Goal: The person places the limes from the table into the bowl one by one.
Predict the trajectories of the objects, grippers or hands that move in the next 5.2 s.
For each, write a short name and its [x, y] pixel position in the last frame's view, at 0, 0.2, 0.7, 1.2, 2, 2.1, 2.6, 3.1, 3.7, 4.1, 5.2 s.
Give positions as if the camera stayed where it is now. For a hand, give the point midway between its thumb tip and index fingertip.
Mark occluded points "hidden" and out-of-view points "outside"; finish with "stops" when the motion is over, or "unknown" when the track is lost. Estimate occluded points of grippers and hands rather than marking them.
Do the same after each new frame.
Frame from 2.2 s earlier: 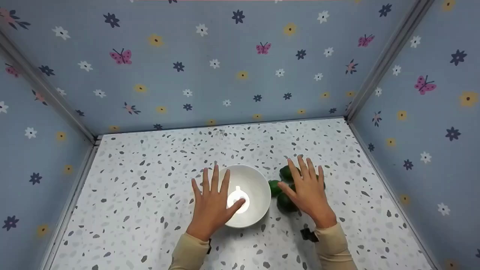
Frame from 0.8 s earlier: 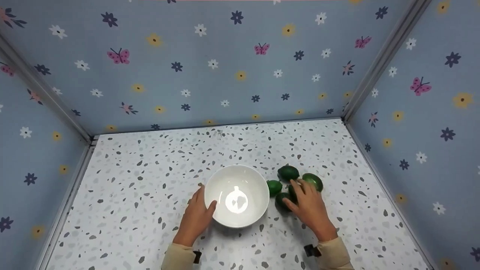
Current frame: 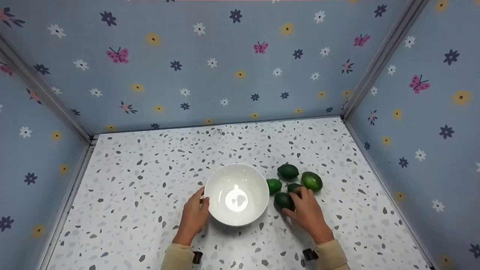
dark green lime: [283, 202] [284, 202] [286, 203] [286, 202] [265, 184] [258, 184] [245, 195] [243, 196] [239, 192] stops
right hand: [281, 197] [281, 198] [282, 197] [281, 197] [263, 181] [257, 181] [244, 189] [248, 187] [266, 182] [284, 182] [291, 187]

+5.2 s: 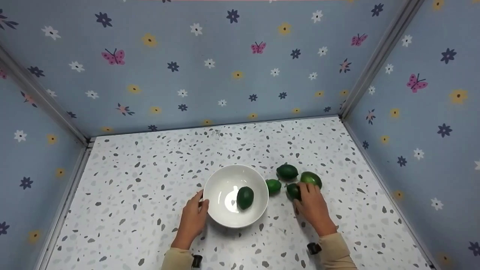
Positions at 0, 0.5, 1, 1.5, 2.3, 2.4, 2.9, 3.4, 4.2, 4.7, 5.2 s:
dark green lime: [295, 191] [294, 189] [283, 181] [262, 185] [244, 200] stops
small bright green lime: [273, 187] [273, 187] [273, 187] [273, 187] [273, 187] [273, 187] [273, 187] [272, 186] [273, 184] [273, 176] [258, 180]
right hand: [291, 188] [289, 185] [277, 178] [258, 182] [256, 182] [258, 182] [264, 180] [266, 182] [268, 179] [270, 172] [255, 176]

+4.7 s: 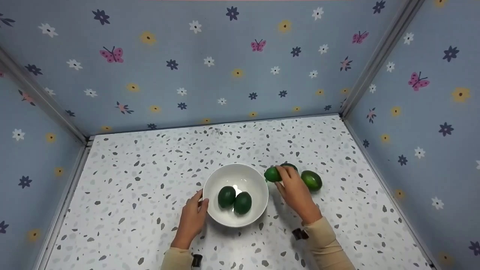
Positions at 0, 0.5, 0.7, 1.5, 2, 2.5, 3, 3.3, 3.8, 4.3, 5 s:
small bright green lime: [273, 175] [257, 179] [253, 182] [237, 185] stops
large yellowish-green lime: [311, 181] [311, 181] [311, 181] [311, 181] [310, 180] [309, 180] [310, 180] [310, 179] [300, 175] [274, 176] [255, 185]
right hand: [269, 171] [255, 175] [250, 178] [256, 176] [286, 171] [303, 174] [306, 177] [307, 176] [296, 173] [270, 174] [252, 182]

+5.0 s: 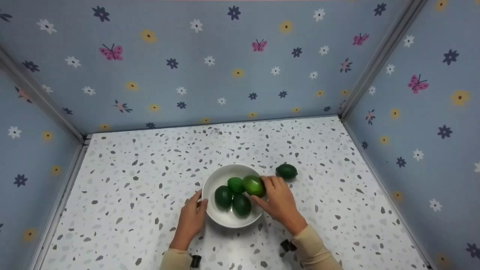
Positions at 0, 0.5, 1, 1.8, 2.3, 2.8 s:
right hand: [252, 183] [253, 182] [267, 172] [283, 168] stops

